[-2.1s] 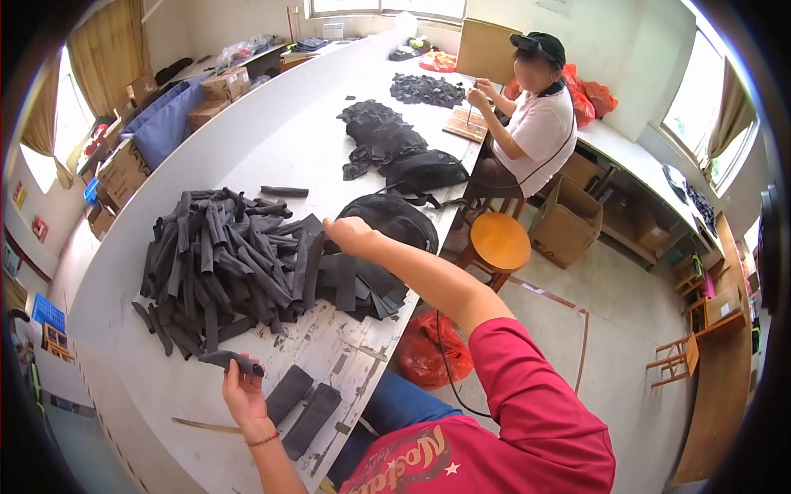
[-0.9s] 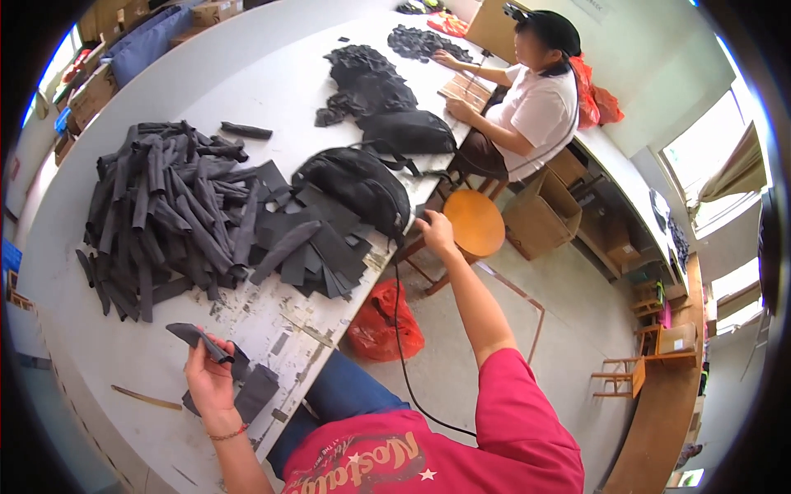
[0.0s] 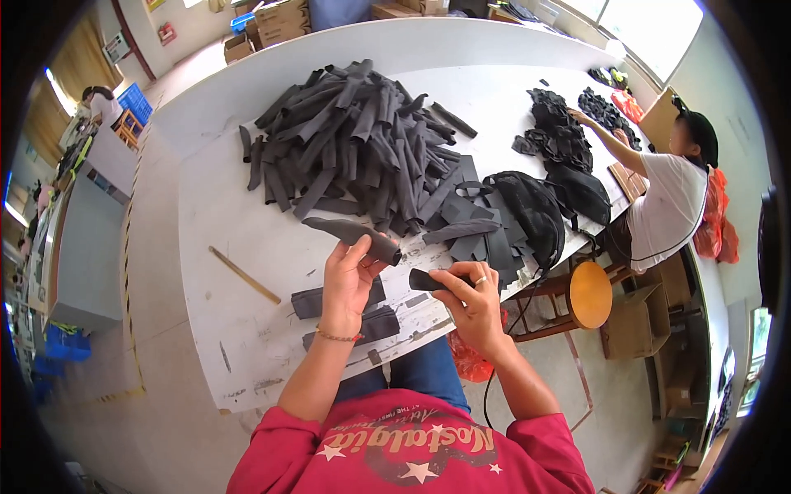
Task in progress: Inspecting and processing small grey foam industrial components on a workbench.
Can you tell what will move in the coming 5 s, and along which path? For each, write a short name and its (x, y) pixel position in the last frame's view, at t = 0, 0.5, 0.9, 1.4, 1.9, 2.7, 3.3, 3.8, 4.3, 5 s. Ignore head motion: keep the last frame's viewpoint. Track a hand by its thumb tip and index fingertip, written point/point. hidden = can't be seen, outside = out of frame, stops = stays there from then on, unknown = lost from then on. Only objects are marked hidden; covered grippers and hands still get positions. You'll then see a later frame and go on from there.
grey fabric sleeve: (355, 236) (322, 275) (318, 283) (238, 293) (248, 298) (296, 250) (304, 274) (245, 312) (239, 332) (232, 319)
flat dark foam strip: (442, 282) (431, 279) (443, 275) (396, 285) (388, 280) (321, 267) (398, 278) (385, 274) (392, 280) hidden
left hand: (364, 238)/(370, 229) (365, 248)/(368, 234) (373, 255)/(375, 232) (365, 249)/(385, 243) (354, 248)/(377, 243) (297, 242)/(312, 232) (380, 246)/(402, 245) (346, 237)/(368, 226) (371, 257)/(394, 250) (330, 246)/(356, 231)
right hand: (437, 296)/(436, 273) (430, 288)/(424, 273) (432, 284)/(428, 267) (398, 303)/(410, 282) (397, 302)/(402, 291) (592, 246)/(602, 238) (411, 306)/(421, 287) (409, 297)/(416, 292) (405, 293)/(410, 290) (387, 282)/(398, 278)

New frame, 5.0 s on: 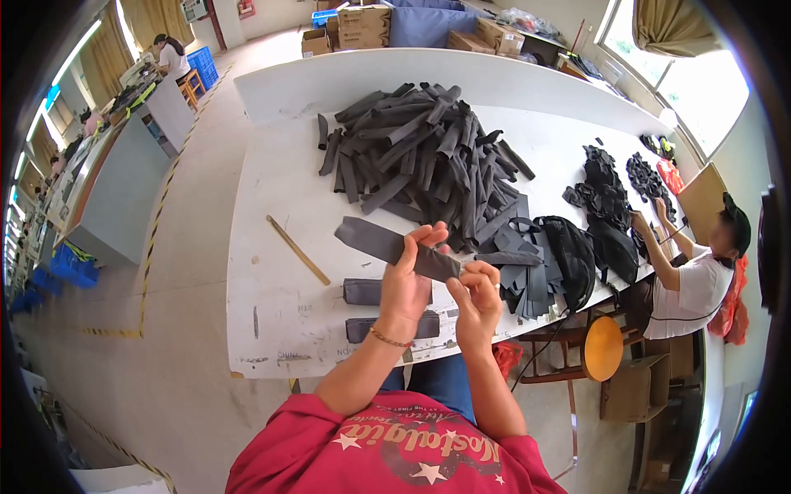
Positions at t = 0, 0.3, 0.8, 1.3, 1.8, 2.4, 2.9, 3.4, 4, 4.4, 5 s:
grey fabric sleeve: (398, 248) (415, 246) (418, 261) (378, 289) (397, 280) (375, 287) stops
grey fabric sleeve: (508, 258) (508, 258) (508, 258) (508, 258) (508, 258) (508, 258) (471, 293) (431, 263) (415, 250) (422, 250) (425, 257)
flat dark foam strip: hidden hidden hidden hidden hidden hidden hidden (512, 254) (499, 285) (479, 298) (487, 290)
left hand: (409, 238)/(433, 232) (420, 243)/(447, 236) (373, 234)/(383, 232) (359, 289)/(349, 283) (383, 304)/(394, 278) (411, 272)/(417, 256) (470, 279)/(477, 291) (435, 256)/(439, 257) (430, 253)/(424, 242) (433, 249)/(436, 246) (439, 256)/(441, 254)
right hand: (449, 283)/(458, 282) (463, 266)/(455, 266) (466, 263)/(472, 268) (425, 283)/(431, 285) (421, 282)/(431, 277) (539, 266)/(544, 248) (513, 268)/(513, 259) (514, 267)/(524, 263) (491, 300)/(507, 292) (473, 309)/(481, 288) (476, 295)/(479, 280)

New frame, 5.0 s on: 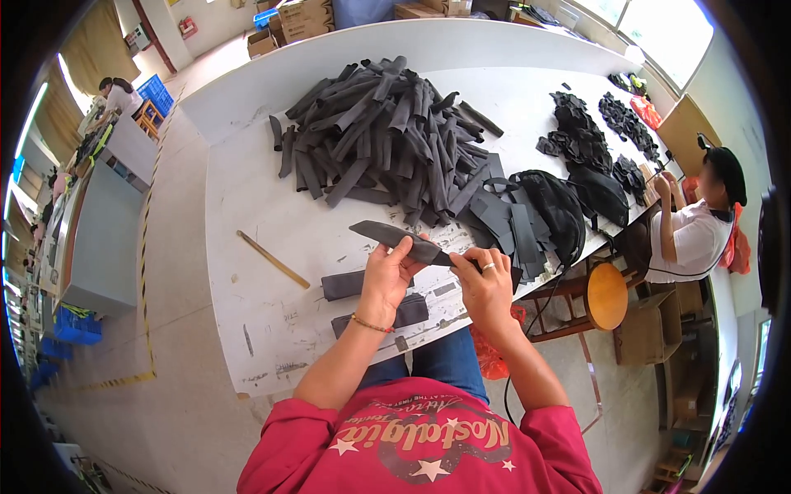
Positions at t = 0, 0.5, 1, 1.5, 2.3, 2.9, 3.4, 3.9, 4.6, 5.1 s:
grey fabric sleeve: (398, 241) (376, 245) (364, 237) (359, 239) (367, 243) (363, 240) (373, 249) (366, 274) (366, 280) (366, 280)
grey fabric sleeve: (347, 182) (347, 182) (347, 182) (347, 182) (347, 182) (347, 182) (347, 182) (347, 182) (347, 182) (336, 194)
flat dark foam strip: (467, 264) (442, 274) (425, 269) (421, 264) (423, 257) hidden hidden hidden hidden hidden
left hand: (410, 237)/(413, 234) (420, 243)/(433, 241) (398, 232)/(409, 234) (400, 237)/(414, 240) (384, 230)/(406, 229) (381, 228)/(403, 222) (353, 228)/(374, 219) (326, 259)/(333, 264) (330, 193)/(325, 191) (330, 198)/(338, 204)
right hand: (457, 272)/(455, 256) (419, 280)/(430, 258) (431, 290)/(436, 279) (437, 285)/(440, 275) (434, 269)/(435, 264) (423, 267)/(430, 262) (425, 252)/(428, 248) (416, 258)/(414, 256) (492, 234)/(496, 234) (512, 237)/(520, 236)

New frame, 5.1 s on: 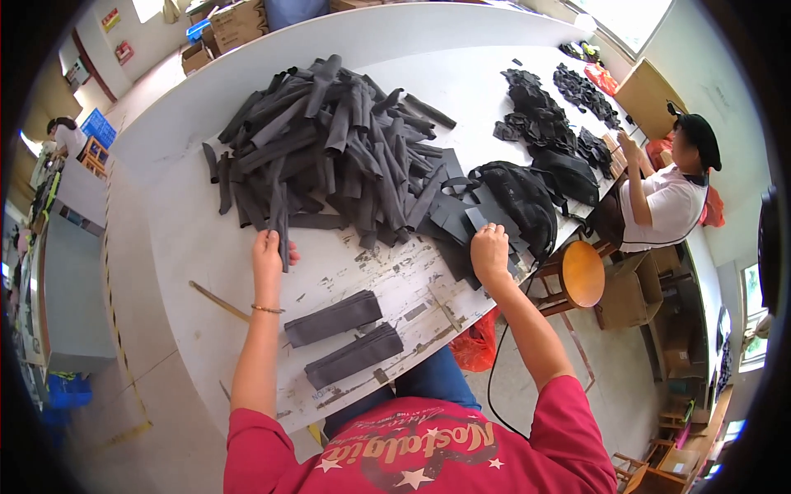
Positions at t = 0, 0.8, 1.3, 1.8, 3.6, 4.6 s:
grey fabric sleeve: (279, 227) (293, 281) (326, 265) (349, 270) (322, 296) (312, 303)
flat dark foam strip: (478, 222) (471, 229) (421, 285) (427, 287) (392, 301) hidden
left hand: (275, 230)/(284, 235) (303, 277)/(307, 266) (337, 257)/(343, 244) (357, 262)/(362, 250) (345, 275)/(367, 260) (340, 278)/(363, 261)
right hand: (477, 236)/(486, 234) (482, 233)/(482, 228) (421, 303)/(426, 268) (426, 295)/(424, 279) (403, 313)/(408, 308) (377, 306)/(385, 298)

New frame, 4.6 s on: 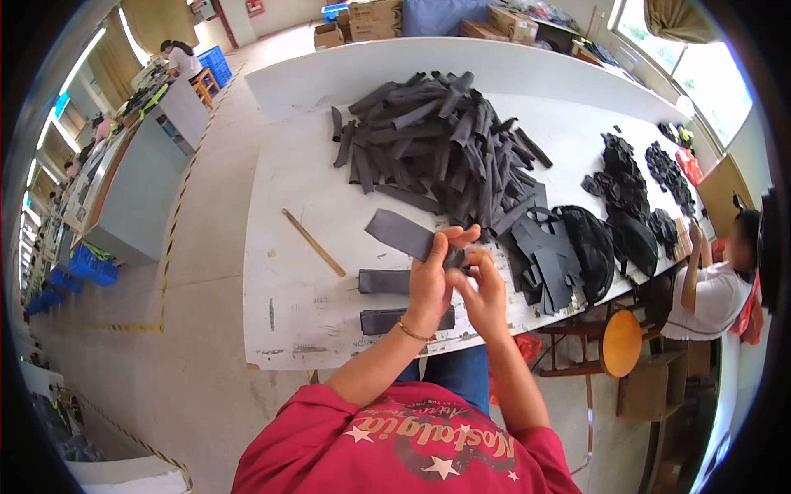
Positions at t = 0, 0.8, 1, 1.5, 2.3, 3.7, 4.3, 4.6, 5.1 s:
grey fabric sleeve: (413, 238) (405, 271) (389, 282) (380, 286) stops
grey fabric sleeve: (363, 169) (363, 169) (363, 169) (363, 169) (358, 175) (420, 232) (424, 239) (407, 240) (400, 233)
flat dark foam strip: hidden hidden hidden hidden (554, 265) (486, 275) (497, 280) (470, 285) (451, 282)
left hand: (437, 235)/(457, 231) (379, 247)/(380, 247) (370, 270)/(367, 269) (337, 179)/(336, 184) (344, 180)/(355, 191) (435, 241)/(435, 227) (449, 256)/(440, 231) (454, 249)/(463, 242) (435, 242)/(445, 245)
right hand: (453, 273)/(463, 268) (459, 258)/(459, 262) (438, 271)/(444, 273) (533, 259)/(537, 259) (559, 272)/(562, 265) (490, 284)/(484, 268) (480, 280)/(480, 259) (456, 291)/(465, 265) (450, 295)/(460, 283)

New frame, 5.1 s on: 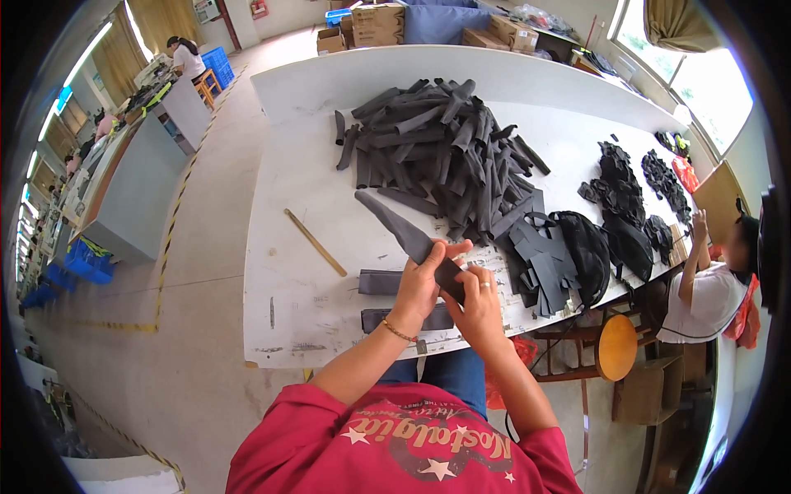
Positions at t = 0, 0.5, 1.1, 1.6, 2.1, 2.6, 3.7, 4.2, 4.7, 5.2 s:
grey fabric sleeve: (403, 231) (401, 237) (399, 223) (403, 240) (412, 250) (412, 252) (415, 244) (417, 246) stops
left hand: (436, 241)/(446, 244) (442, 249)/(450, 248) (422, 216)/(436, 219) (419, 232)/(439, 229) (427, 241)/(446, 238) (427, 244)/(448, 242) (422, 229)/(450, 225) (424, 235)/(447, 232) (423, 237)/(444, 239) (421, 239)/(442, 236)
right hand: (450, 293)/(460, 281) (458, 294)/(466, 283) (478, 298)/(483, 293) (473, 290)/(476, 285) (472, 291)/(470, 285) (466, 289)/(466, 284) (467, 274)/(474, 278) (472, 263)/(468, 266) (452, 275)/(453, 284) (463, 274)/(459, 279)

